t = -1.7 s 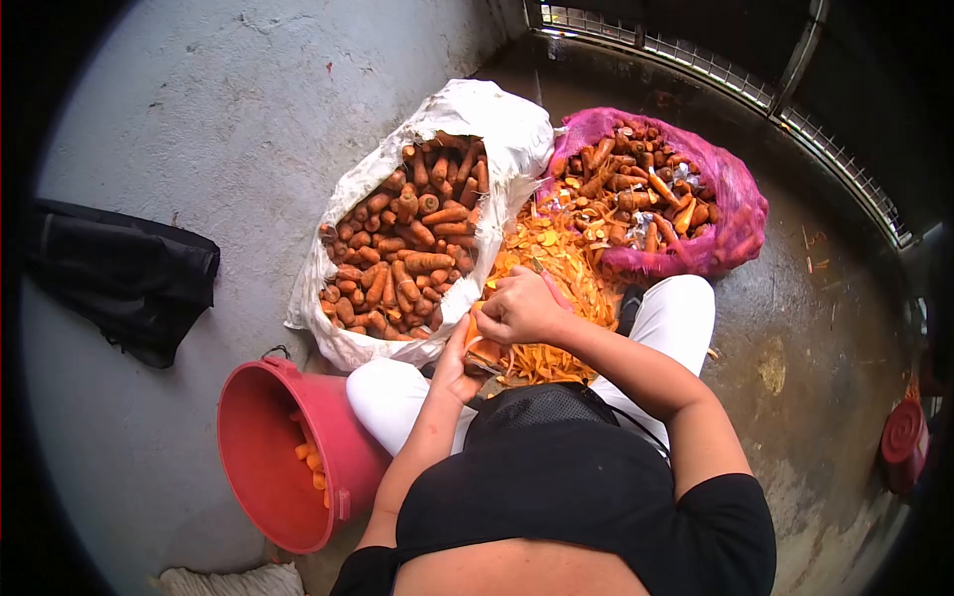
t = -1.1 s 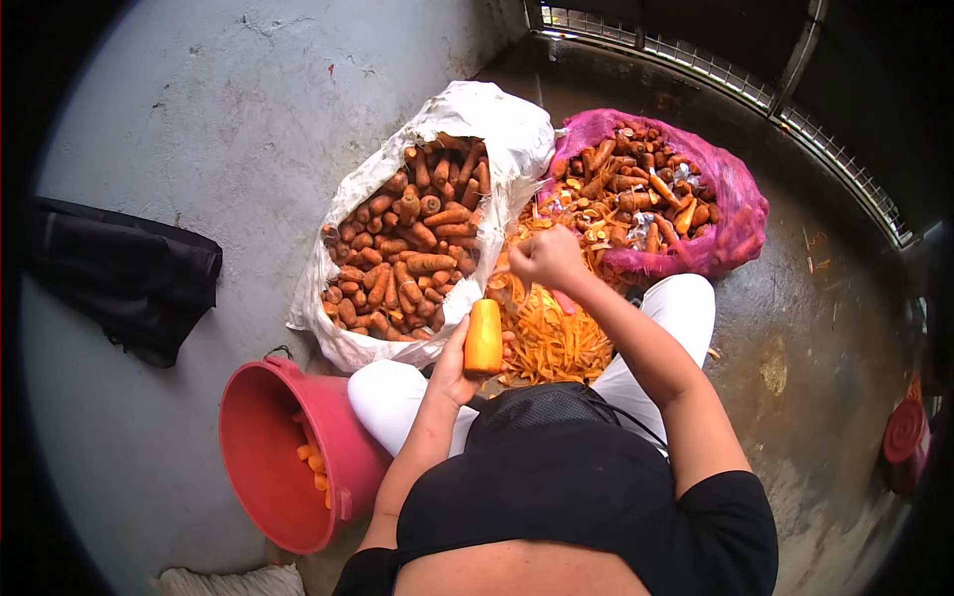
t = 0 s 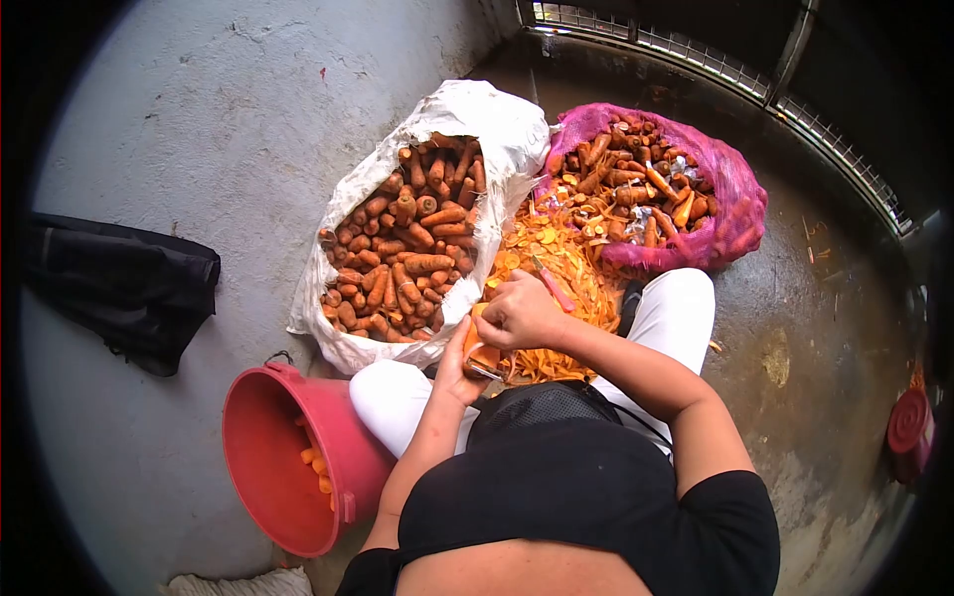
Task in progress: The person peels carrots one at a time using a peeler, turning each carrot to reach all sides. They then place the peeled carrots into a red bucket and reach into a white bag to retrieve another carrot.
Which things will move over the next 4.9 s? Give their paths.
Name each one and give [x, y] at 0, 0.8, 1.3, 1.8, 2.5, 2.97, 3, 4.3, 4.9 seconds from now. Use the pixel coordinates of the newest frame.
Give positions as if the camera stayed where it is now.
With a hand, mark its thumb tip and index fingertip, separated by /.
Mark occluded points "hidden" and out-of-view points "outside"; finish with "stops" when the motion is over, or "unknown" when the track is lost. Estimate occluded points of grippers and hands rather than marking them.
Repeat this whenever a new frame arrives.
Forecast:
thick peeled carrot: [481, 346] [483, 347] [487, 352] [485, 352] [473, 336] [468, 317] [468, 316] [494, 304] [461, 287]
pale pink Y-shaped peeler: [484, 356] [491, 329] [530, 253] [489, 349] [540, 271] [542, 282] [540, 281] [513, 261] [546, 298]
pink-handled knife: [552, 285] [552, 285] [552, 285] [552, 285] [552, 285] [528, 253] [526, 252] [457, 223] [479, 281]
left hand: [463, 314]/[489, 319] [462, 316]/[491, 319] [471, 323]/[503, 328] [463, 317]/[492, 322] [446, 311]/[492, 320] [441, 296]/[475, 306] [441, 295]/[474, 305] [491, 307]/[492, 304] [480, 303]/[450, 280]
right hand: [483, 318]/[506, 326] [485, 310]/[503, 317] [529, 218]/[543, 234] [483, 315]/[500, 322] [532, 255]/[548, 281] [547, 285]/[547, 278] [547, 284]/[548, 279] [502, 263]/[494, 265] [528, 305]/[529, 300]

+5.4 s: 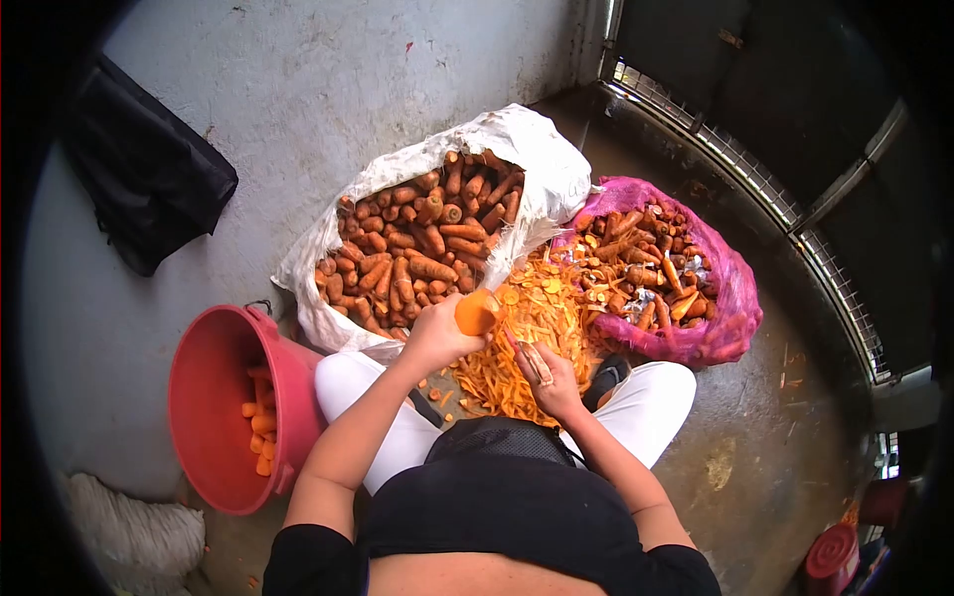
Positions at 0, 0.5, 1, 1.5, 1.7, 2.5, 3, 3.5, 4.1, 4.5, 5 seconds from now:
thick peeled carrot: [475, 313] [479, 313] [477, 315] [474, 316] [474, 314] [479, 319] [482, 334] [486, 319] [483, 325] [479, 335] [430, 324]
pale pink Y-shaped peeler: [537, 365] [540, 365] [534, 362] [528, 358] [531, 358] [532, 353] [544, 360] [527, 361] [530, 362] [537, 363] [557, 340]
pink-handled knife: [510, 337] [517, 332] [516, 336] [518, 329] [520, 328] [526, 329] [538, 332] [530, 330] [531, 335] [529, 335] [552, 330]
left hand: [490, 337]/[470, 313] [487, 337]/[468, 313] [483, 338]/[469, 313] [483, 342]/[469, 315] [485, 340]/[468, 313] [495, 345]/[489, 331] [492, 351]/[509, 337] [495, 331]/[480, 304] [495, 354]/[501, 331] [488, 364]/[495, 347] [426, 335]/[453, 330]
right hand: [516, 358]/[519, 359] [518, 360]/[520, 357] [514, 357]/[513, 357] [512, 357]/[512, 357] [514, 353]/[512, 352] [519, 350]/[514, 349] [528, 357]/[527, 356] [519, 357]/[524, 354] [525, 361]/[526, 354] [526, 360]/[526, 354] [550, 336]/[545, 336]

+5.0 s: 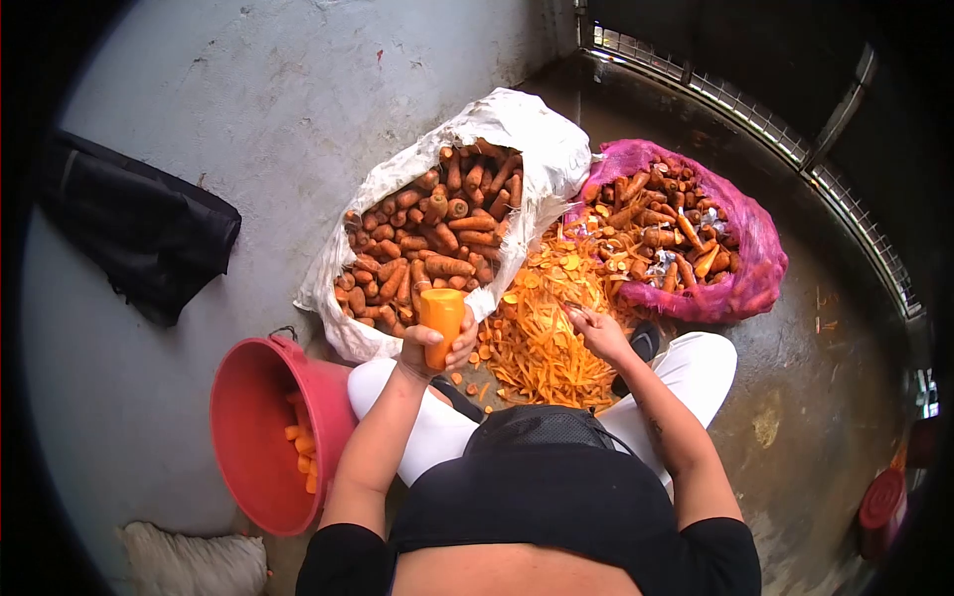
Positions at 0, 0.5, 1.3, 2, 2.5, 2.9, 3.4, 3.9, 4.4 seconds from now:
thick peeled carrot: [440, 323] [472, 318] [478, 327] [469, 330] [491, 332] stops
pale pink Y-shaped peeler: [578, 317] [567, 334] [540, 365] [583, 298] [547, 385] [548, 378] [550, 376] [549, 375] [548, 363]
pink-handled knife: [566, 308] [546, 318] [506, 337] [568, 284] [512, 352] [514, 347] [515, 344] [516, 342] [516, 334]
left hand: [436, 335]/[464, 325] [495, 335]/[478, 309] [492, 338]/[477, 310] [492, 345]/[479, 316] [513, 347]/[492, 317] [507, 344]/[491, 315] [506, 344]/[491, 314] [508, 342]/[490, 315] [505, 342]/[490, 324]
right hand: [570, 315]/[566, 315] [549, 332]/[552, 331] [528, 356]/[538, 347] [575, 300]/[581, 301] [532, 372]/[545, 359] [533, 371]/[545, 362] [537, 369]/[543, 360] [537, 369]/[543, 361] [538, 358]/[544, 353]

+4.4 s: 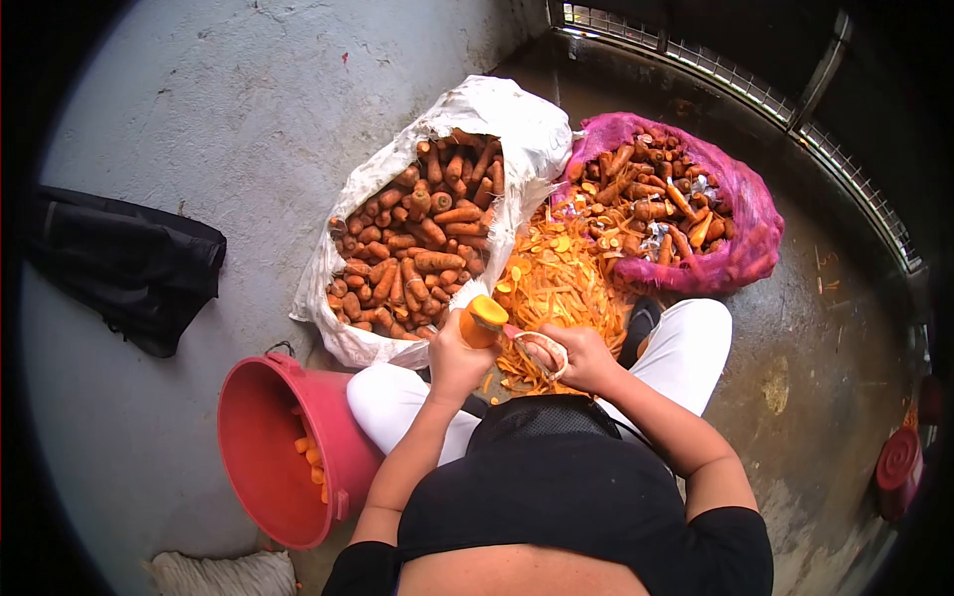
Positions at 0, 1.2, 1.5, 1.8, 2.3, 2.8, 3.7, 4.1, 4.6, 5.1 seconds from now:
thick peeled carrot: [480, 322] [481, 320] [480, 327] [485, 328] [497, 330] [499, 344] [491, 329] [482, 324] [478, 323] [442, 322]
pale pink Y-shaped peeler: [541, 355] [545, 338] [547, 337] [558, 331] [575, 287] [555, 285] [547, 358] [573, 297] [577, 301] [565, 307]
pink-handled knife: [505, 328] [510, 321] [510, 322] [524, 316] [560, 284] [525, 276] [512, 337] [564, 289] [561, 300] [551, 307]
left hand: [496, 337]/[478, 320] [497, 345]/[495, 321] [494, 360]/[506, 333] [491, 366]/[503, 341] [514, 358]/[506, 342] [508, 377]/[509, 347] [501, 348]/[495, 321] [492, 344]/[477, 316] [502, 338]/[489, 324] [454, 333]/[426, 316]
right hand: [530, 350]/[536, 345] [533, 343]/[531, 335] [534, 344]/[533, 335] [545, 332]/[546, 327] [551, 309]/[550, 283] [534, 303]/[524, 297] [534, 357]/[538, 353] [563, 296]/[569, 302] [569, 303]/[568, 325] [557, 309]/[563, 333]

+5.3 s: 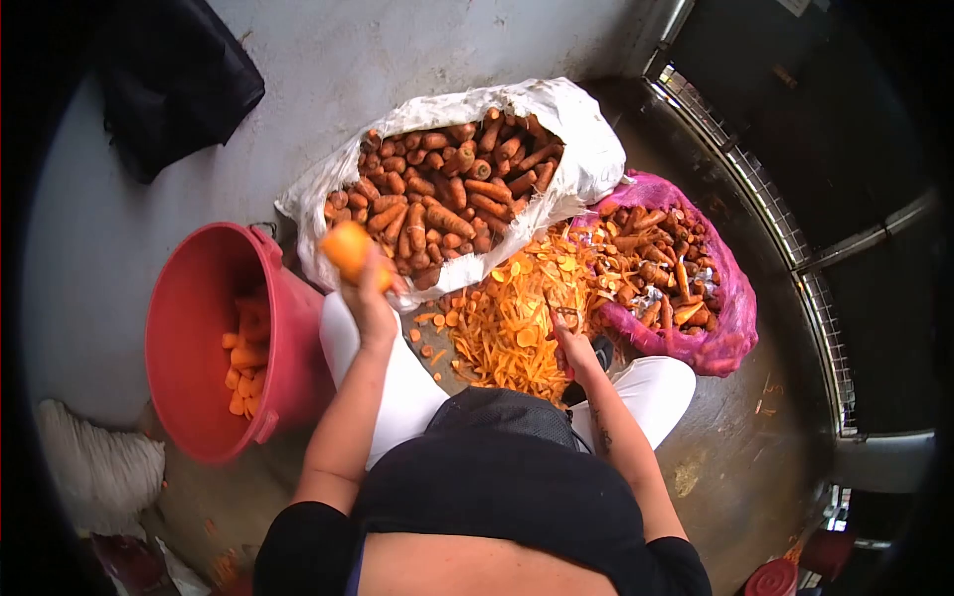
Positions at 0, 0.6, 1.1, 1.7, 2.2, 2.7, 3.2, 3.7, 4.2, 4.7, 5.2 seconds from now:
pale pink Y-shaped peeler: [565, 319] [554, 306] [568, 273] [571, 290] [570, 300] [569, 296] [566, 299] [575, 279] [578, 295] [564, 290] [549, 286]
pink-handled knife: [552, 311] [539, 300] [554, 269] [563, 293] [561, 300] [560, 298] [555, 299] [566, 276] [566, 285] [558, 277] [539, 271]
long unpeeled carrot: hidden hidden hidden hidden hidden [491, 233] [491, 236] [500, 218] [523, 288] [508, 277] [501, 247]
left hand: [371, 250]/[376, 257] [209, 274]/[230, 263] [450, 199]/[452, 207] [502, 182]/[475, 201] [497, 182]/[476, 194] [480, 189]/[469, 198] [496, 210]/[477, 212] [494, 213]/[492, 212] [504, 253]/[521, 272] [510, 290]/[518, 258] [503, 259]/[493, 239]
right hand: [559, 317]/[552, 341] [546, 304]/[541, 327] [551, 280]/[551, 284] [556, 290]/[562, 302] [557, 303]/[557, 306] [557, 299]/[563, 309] [555, 300]/[561, 311] [562, 281]/[567, 289] [566, 292]/[558, 306] [560, 288]/[550, 295] [538, 282]/[529, 294]

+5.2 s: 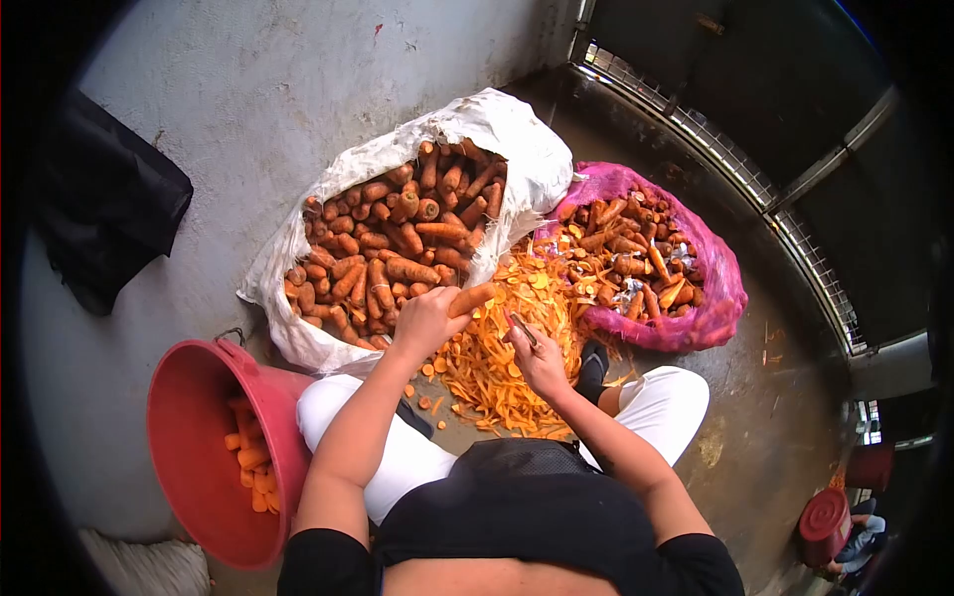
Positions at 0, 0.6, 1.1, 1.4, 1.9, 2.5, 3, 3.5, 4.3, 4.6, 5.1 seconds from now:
pale pink Y-shaped peeler: [525, 331] [522, 330] [522, 338] [521, 365] [521, 332] [534, 300] [514, 357] [503, 368] [506, 375] stops
pink-handled knife: [511, 317] [508, 317] [504, 324] [511, 358] [523, 323] [518, 314] [518, 314] [518, 314] [518, 314] [518, 314] hidden
long unpeeled carrot: [467, 301] [467, 304] [469, 312] [452, 276] [441, 309] [469, 326] [484, 362] [488, 372] [494, 383] stops
left hand: [471, 315]/[455, 296] [470, 319]/[457, 299] [471, 323]/[461, 305] [470, 284]/[458, 283] [441, 283]/[455, 300] [466, 300]/[481, 305] [480, 335]/[498, 340] [480, 340]/[500, 352] [486, 342]/[507, 360] [488, 340]/[510, 349] [489, 341]/[514, 353]
right hand: [513, 331]/[507, 343] [513, 329]/[507, 343] [510, 338]/[504, 348] [515, 365]/[519, 365] [528, 339]/[533, 334] [543, 295]/[536, 299] [514, 326]/[526, 338] [499, 336]/[514, 346] stops

